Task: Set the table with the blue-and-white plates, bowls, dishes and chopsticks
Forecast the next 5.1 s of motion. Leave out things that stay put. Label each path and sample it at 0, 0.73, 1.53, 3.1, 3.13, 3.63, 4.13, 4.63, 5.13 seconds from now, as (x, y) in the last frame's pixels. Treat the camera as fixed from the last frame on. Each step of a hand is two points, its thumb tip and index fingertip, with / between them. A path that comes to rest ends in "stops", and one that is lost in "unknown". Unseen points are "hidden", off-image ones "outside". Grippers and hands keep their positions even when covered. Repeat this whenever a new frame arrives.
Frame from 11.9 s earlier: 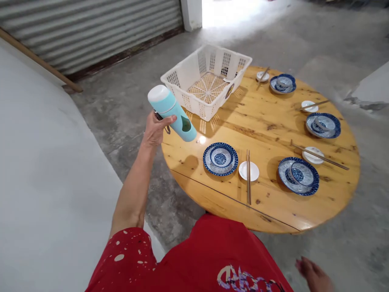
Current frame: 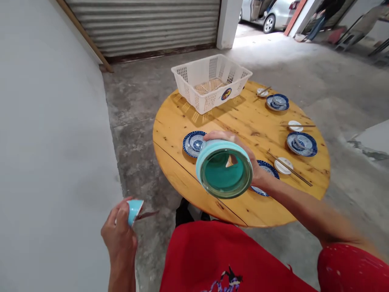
turquoise water bottle: (222, 165) (202, 171) (200, 175) (162, 133) (162, 130) (169, 115) (176, 103) stops
white and turquoise bottle lid: (133, 211) (163, 169) (182, 161) (157, 115) (157, 114) (165, 101) (173, 89) stops
pair of wooden chopsticks: hidden (216, 156) (216, 156) (216, 156) (216, 156) (216, 156) (216, 158) (217, 159) (251, 183)
left hand: (127, 203)/(129, 199) (170, 165)/(169, 148) (193, 162)/(191, 147) (166, 127)/(157, 121) (166, 125)/(157, 119) unknown
right hand: (210, 183)/(207, 144) (191, 188)/(196, 166) (191, 195)/(195, 173) (188, 155)/(192, 141) (194, 156)/(197, 144) (229, 190)/(240, 188) (212, 178)/(218, 178) (210, 175)/(207, 177) (235, 209)/(236, 201)

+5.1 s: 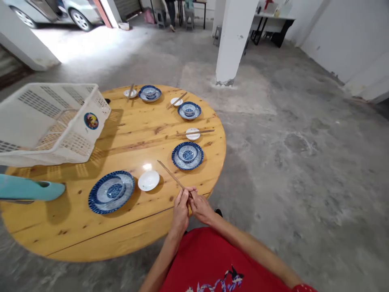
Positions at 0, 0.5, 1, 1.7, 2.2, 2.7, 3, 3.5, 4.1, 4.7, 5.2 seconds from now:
pair of wooden chopsticks: (174, 178) (227, 164) (209, 135) hidden hidden hidden hidden hidden hidden hidden hidden
bundle of wooden chopsticks: hidden hidden hidden (206, 124) (223, 99) (217, 95) (205, 89) (193, 90) (191, 89) (179, 71) (173, 69)
left hand: (189, 189)/(192, 187) (227, 165)/(228, 171) (212, 139)/(215, 142) (209, 117)/(210, 118) (229, 91)/(230, 96) (219, 87)/(219, 92) (206, 81)/(208, 87) (194, 81)/(196, 87) (186, 85)/(188, 89) (177, 62)/(178, 67) (170, 60)/(173, 66)
right hand: (190, 201)/(187, 194) (238, 179)/(232, 180) (214, 134)/(211, 128) (220, 129)/(222, 133) (235, 107)/(233, 112) (228, 98)/(231, 102) (216, 92)/(215, 97) (206, 91)/(207, 95) (184, 96)/(183, 97) (188, 74)/(188, 77) (182, 71)/(183, 74)

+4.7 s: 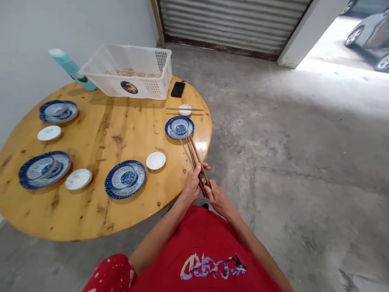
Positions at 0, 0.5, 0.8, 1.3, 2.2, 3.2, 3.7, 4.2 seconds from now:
bundle of wooden chopsticks: (198, 166) (213, 155) (216, 136) (202, 116) (188, 103) (200, 87) (199, 96) (196, 84)
left hand: (202, 162)/(207, 165) (217, 149)/(220, 156) (221, 127)/(222, 136) (204, 108)/(207, 116) (189, 90)/(191, 98) unknown
right hand: (206, 186)/(205, 187) (221, 175)/(219, 176) (226, 151)/(224, 155) (216, 116)/(214, 116) (203, 106)/(204, 109) (195, 91)/(199, 94) (195, 100)/(202, 101) (190, 85)/(197, 92)

